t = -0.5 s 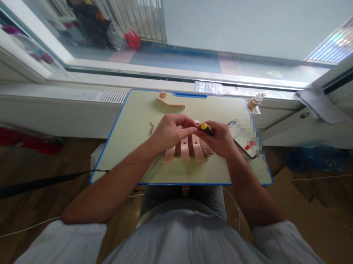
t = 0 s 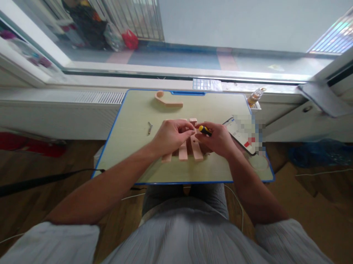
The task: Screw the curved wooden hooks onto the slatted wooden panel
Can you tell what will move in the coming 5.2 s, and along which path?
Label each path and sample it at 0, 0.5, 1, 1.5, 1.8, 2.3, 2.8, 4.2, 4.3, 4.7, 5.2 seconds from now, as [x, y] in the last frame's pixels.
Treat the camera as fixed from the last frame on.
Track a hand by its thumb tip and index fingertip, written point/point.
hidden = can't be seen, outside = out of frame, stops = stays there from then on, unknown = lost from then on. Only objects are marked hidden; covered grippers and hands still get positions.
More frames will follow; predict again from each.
yellow and black screwdriver: [204, 131] [202, 134] [202, 135] [203, 134] [213, 115] [203, 115] [198, 117] [197, 116] [197, 115] stops
left hand: [196, 131]/[196, 133] [194, 131]/[195, 131] [193, 132]/[196, 132] [192, 131]/[195, 131] [193, 131]/[193, 134] [192, 131]/[193, 134] [191, 131]/[192, 134] [182, 114]/[184, 114] [171, 93]/[174, 91] [189, 123]/[196, 115] [194, 124]/[194, 121]
right hand: [197, 135]/[195, 128] [197, 138]/[193, 131] [197, 138]/[193, 131] [197, 138]/[193, 130] [205, 110]/[210, 119] [197, 115]/[204, 116] [197, 118]/[193, 114] [190, 116]/[203, 114] stops

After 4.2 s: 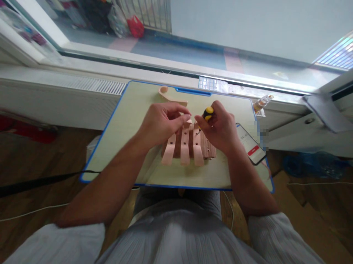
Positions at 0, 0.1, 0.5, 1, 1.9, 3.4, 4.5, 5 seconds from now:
left hand: [190, 115]/[191, 115] [181, 91]/[183, 89] [195, 125]/[203, 117] [200, 127]/[201, 124] [202, 130]/[204, 124] [197, 133]/[199, 131] [197, 133]/[195, 136] [197, 134]/[197, 137]
right hand: [198, 118]/[212, 118] [197, 118]/[212, 119] [197, 117]/[212, 119] [197, 117]/[211, 119] [204, 121]/[214, 120] [211, 123]/[213, 121] [197, 122]/[201, 119] [200, 124]/[199, 121]

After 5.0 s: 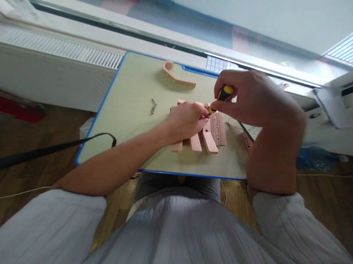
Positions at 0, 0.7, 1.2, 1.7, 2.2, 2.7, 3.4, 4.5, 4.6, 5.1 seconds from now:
yellow and black screwdriver: [220, 99] [220, 102] [220, 102] [219, 101] [221, 101] [219, 104] [219, 103] [221, 104] [220, 106] [220, 101]
left hand: [208, 119]/[207, 123] [206, 118]/[204, 124] [206, 118]/[206, 122] [206, 121]/[202, 124] [206, 121]/[202, 124] [206, 119]/[203, 123] [206, 119]/[204, 124] [206, 124]/[202, 126] [205, 126]/[204, 123] [204, 128]/[203, 123]

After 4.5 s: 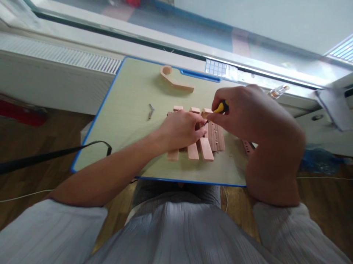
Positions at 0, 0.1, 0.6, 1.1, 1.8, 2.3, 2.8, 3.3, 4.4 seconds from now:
yellow and black screwdriver: [218, 111] [217, 113] [216, 108] [216, 106] [220, 104] [224, 107] [222, 109] [219, 110] [218, 113]
right hand: [211, 114]/[215, 113] [215, 118]/[215, 114] [208, 112]/[217, 111] [210, 112]/[212, 109] [204, 110]/[218, 107] [203, 115]/[214, 119] [213, 119]/[218, 118] [210, 118]/[215, 118] [207, 120]/[215, 113]

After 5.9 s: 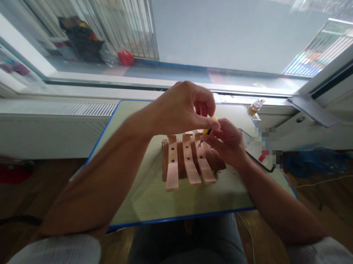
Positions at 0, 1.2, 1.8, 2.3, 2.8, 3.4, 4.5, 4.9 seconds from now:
left hand: [217, 125]/[212, 121] [214, 127]/[207, 123] [211, 125]/[212, 125] [212, 125]/[207, 124] [207, 121]/[211, 124] [210, 126]/[208, 127] [208, 125]/[214, 130] [213, 126]/[210, 124]

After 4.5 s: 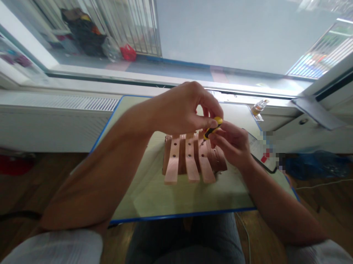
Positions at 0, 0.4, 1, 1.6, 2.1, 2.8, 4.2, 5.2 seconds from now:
left hand: [214, 123]/[219, 128] [219, 125]/[215, 122] [212, 121]/[219, 124] [213, 124]/[213, 126] [214, 124]/[218, 124] [213, 121]/[219, 126] [217, 127]/[212, 125] [214, 124]/[213, 125]
right hand: [208, 137]/[208, 127] [203, 138]/[209, 129] [205, 139]/[206, 129] [202, 139]/[203, 130] [201, 139]/[210, 132] [206, 138]/[207, 130] [201, 140]/[209, 131] [201, 140]/[209, 131]

